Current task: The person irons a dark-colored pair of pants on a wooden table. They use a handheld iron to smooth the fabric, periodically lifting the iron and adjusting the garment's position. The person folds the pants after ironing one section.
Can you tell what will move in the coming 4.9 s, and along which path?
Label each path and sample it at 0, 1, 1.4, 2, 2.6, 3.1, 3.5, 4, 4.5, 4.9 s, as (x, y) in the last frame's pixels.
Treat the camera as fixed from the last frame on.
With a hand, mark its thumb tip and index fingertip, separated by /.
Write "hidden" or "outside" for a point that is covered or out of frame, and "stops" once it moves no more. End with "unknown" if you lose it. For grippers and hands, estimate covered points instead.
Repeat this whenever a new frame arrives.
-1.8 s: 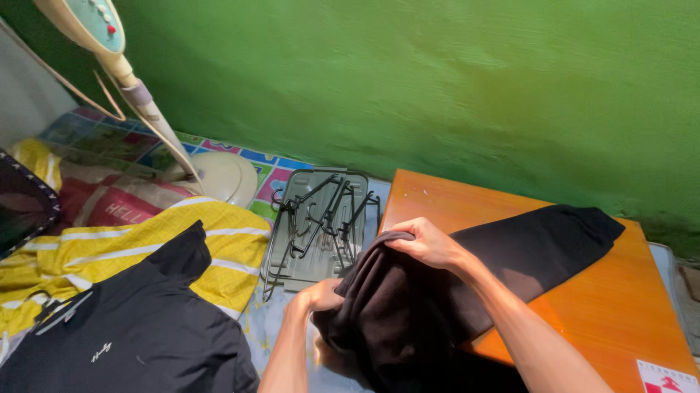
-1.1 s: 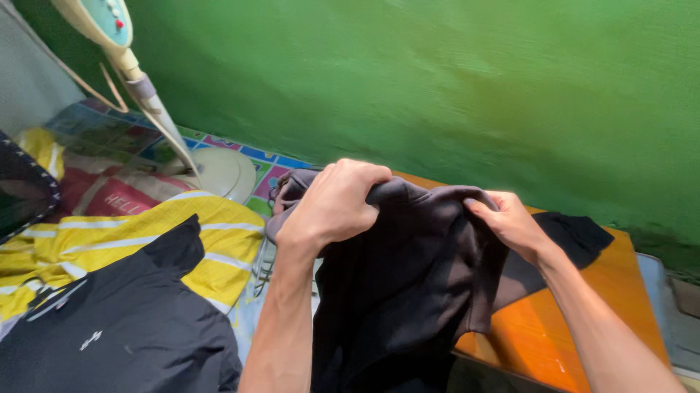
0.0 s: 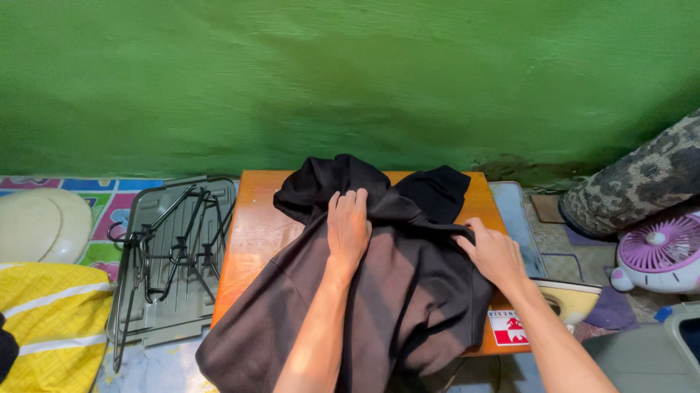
dark-colored garment: (377, 278) (351, 289) (355, 292) (354, 294) (387, 294) (386, 285) (395, 288) (384, 284) (396, 276) (402, 277)
left hand: (361, 216)/(365, 197) (261, 267)/(252, 268) (243, 290)/(236, 288) (241, 298)/(227, 274) (259, 223)/(244, 217) (213, 239)/(210, 240) (217, 234)/(217, 232) (291, 232)/(288, 218) (358, 253)/(350, 219) (361, 248)/(353, 214)
right hand: (458, 238)/(469, 225) (334, 235)/(332, 217) (295, 261)/(296, 236) (355, 236)/(359, 239) (386, 244)/(398, 243) (373, 240)/(388, 225) (347, 251)/(353, 215) (395, 246)/(394, 230) (451, 251)/(466, 228) (462, 262)/(466, 252)

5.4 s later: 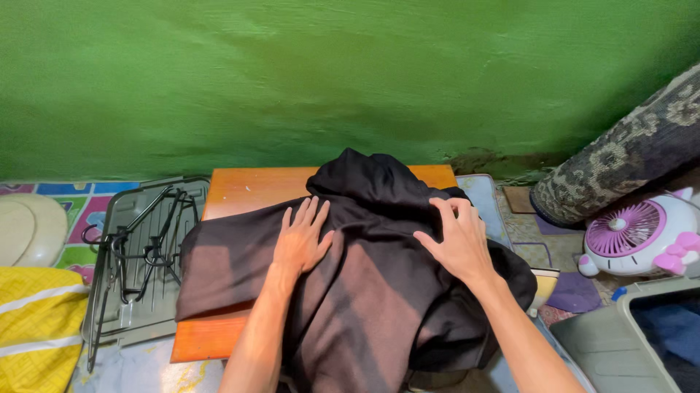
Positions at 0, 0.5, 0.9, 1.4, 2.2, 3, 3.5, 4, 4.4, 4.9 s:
dark-colored garment: (372, 273) (379, 267) (363, 275) (377, 270) (351, 265) (238, 223) (185, 208) (177, 213) stops
left hand: (331, 233)/(325, 201) (379, 239)/(376, 205) (351, 225)/(355, 207) (296, 227)/(280, 196) (279, 227)/(263, 197) (214, 206)/(202, 181) (204, 204)/(179, 183) (210, 208)/(191, 209) (210, 212)/(180, 198) (212, 212)/(182, 197)
right hand: (422, 235)/(437, 203) (447, 268)/(469, 240) (357, 232)/(365, 205) (359, 246)/(375, 215) (334, 258)/(345, 223) (253, 235)/(253, 206) (209, 202)/(196, 184) (213, 197)/(218, 167) (225, 188)/(223, 171) (228, 167)/(235, 166)

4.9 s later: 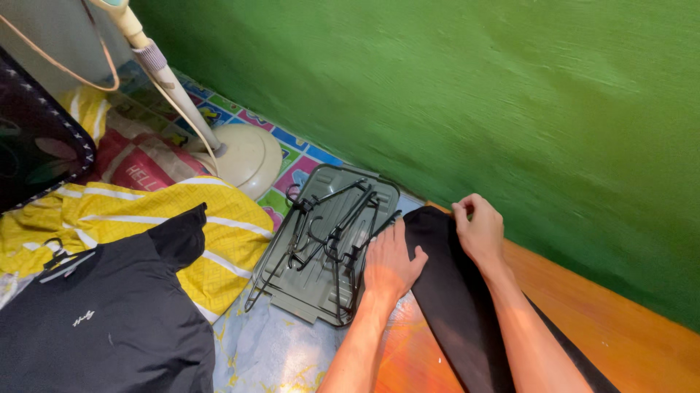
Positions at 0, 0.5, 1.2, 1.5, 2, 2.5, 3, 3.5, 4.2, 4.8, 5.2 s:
left hand: (419, 248)/(397, 217) (420, 250)/(408, 215) (419, 247)/(401, 222) (420, 245)/(410, 216) (459, 310)/(446, 270) (526, 363)/(516, 311) (513, 360)/(497, 302) (494, 348)/(491, 313) (496, 333)/(497, 332) (334, 284)/(343, 282) (355, 303)/(330, 275)
right hand: (454, 206)/(460, 208) (472, 195)/(466, 187) (461, 214)/(462, 200) (460, 286)/(458, 259) (478, 316)/(477, 278) (542, 378)/(540, 332) (595, 386)/(606, 339) outside/(561, 347) outside/(561, 350) (432, 353)/(434, 328) (428, 336)/(429, 310)

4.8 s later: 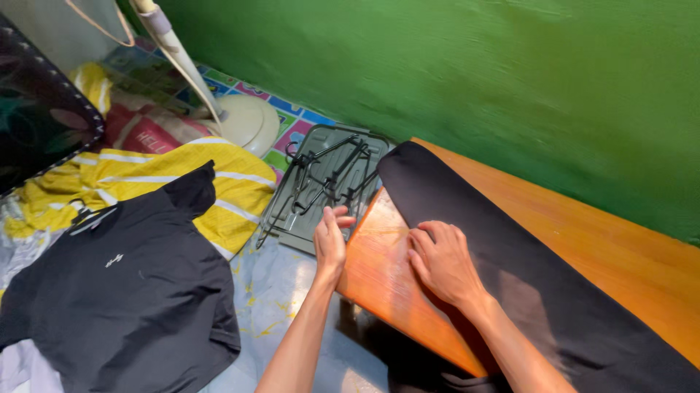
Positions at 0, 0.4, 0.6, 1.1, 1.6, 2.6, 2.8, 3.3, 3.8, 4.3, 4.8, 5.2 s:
dark-colored garment: (520, 295) (520, 295) (520, 295) (520, 295) (520, 295) (520, 295) (520, 295) (520, 295) (520, 295) outside (603, 388) (578, 387)
left hand: (334, 211)/(343, 212) (353, 226)/(331, 207) (388, 222)/(373, 192) (504, 328)/(510, 268) (530, 317)/(547, 281) (493, 305)/(496, 234) (494, 307)/(497, 234) (497, 298)/(523, 257) (600, 358)/(625, 309) (596, 362)/(627, 309) (595, 334)/(598, 281) (595, 329)/(610, 281)
right hand: (415, 253)/(416, 233) (411, 238)/(413, 220) (446, 238)/(443, 222) (530, 306)/(545, 268) (541, 350)/(555, 310) (510, 307)/(511, 273) (550, 284)/(580, 256) (599, 364)/(629, 332) outside (638, 364)/(673, 348) outside/(628, 381) outside/(656, 383)

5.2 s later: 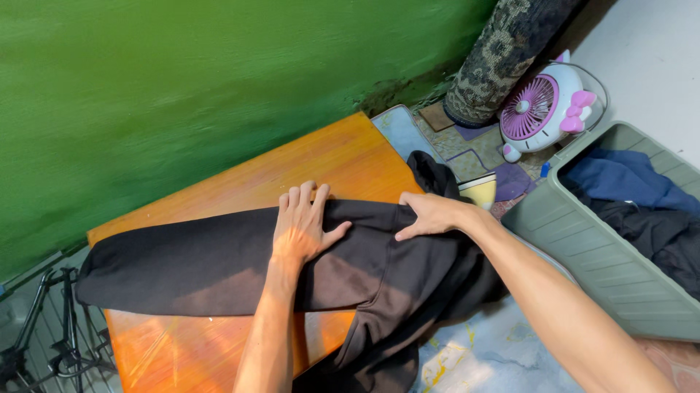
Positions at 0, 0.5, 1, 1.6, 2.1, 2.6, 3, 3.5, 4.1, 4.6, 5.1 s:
dark-colored garment: (372, 273) (369, 259) stops
yellow and white iron: (478, 193) (478, 193) (478, 193) (478, 193) (478, 193) (471, 190) (489, 176) (507, 137) (352, 179) (326, 201) (393, 171)
left hand: (349, 226)/(324, 191) (368, 272)/(363, 227) (366, 249)/(363, 214) (410, 213)/(407, 193) (457, 198)/(449, 179) (466, 199)/(448, 187) (465, 194)/(452, 179) (413, 208)/(401, 189) (282, 243)/(267, 237) (276, 245)/(255, 235) (323, 218)/(306, 210)
right hand: (399, 240)/(401, 211) (394, 234)/(399, 212) (379, 255)/(381, 210) (445, 213)/(444, 190) (490, 201)/(511, 176) (465, 200)/(462, 197) (482, 177)/(482, 183) (498, 142)/(509, 141) (356, 187)/(349, 158) (323, 204)/(341, 188) (390, 170)/(401, 157)

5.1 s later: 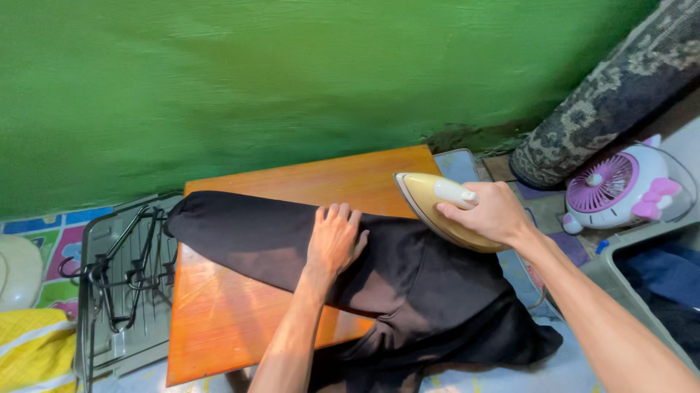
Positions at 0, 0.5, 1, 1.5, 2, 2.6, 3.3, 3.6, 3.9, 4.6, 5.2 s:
yellow and white iron: (443, 210) (584, 218) (650, 218) (683, 199) (660, 211) (689, 216) (580, 192) (445, 204) (325, 217) (238, 242) (233, 225)
left hand: (366, 233)/(354, 221) (502, 293)/(495, 281) (520, 340)/(515, 315) (503, 308)/(503, 309) (538, 238)/(534, 240) (555, 192)/(566, 178) (432, 242)/(432, 233) (359, 233)/(356, 229) (265, 234)/(256, 217) (217, 246)/(202, 230) (220, 253)/(201, 235)
right hand: (440, 208)/(454, 200) (558, 205)/(568, 214) (603, 213)/(602, 224) (631, 197)/(622, 207) (615, 205)/(613, 219) (645, 199)/(632, 219) (548, 175)/(550, 193) (434, 194)/(452, 199) (334, 216)/(354, 204) (241, 232)/(259, 211) (220, 214)/(225, 194)

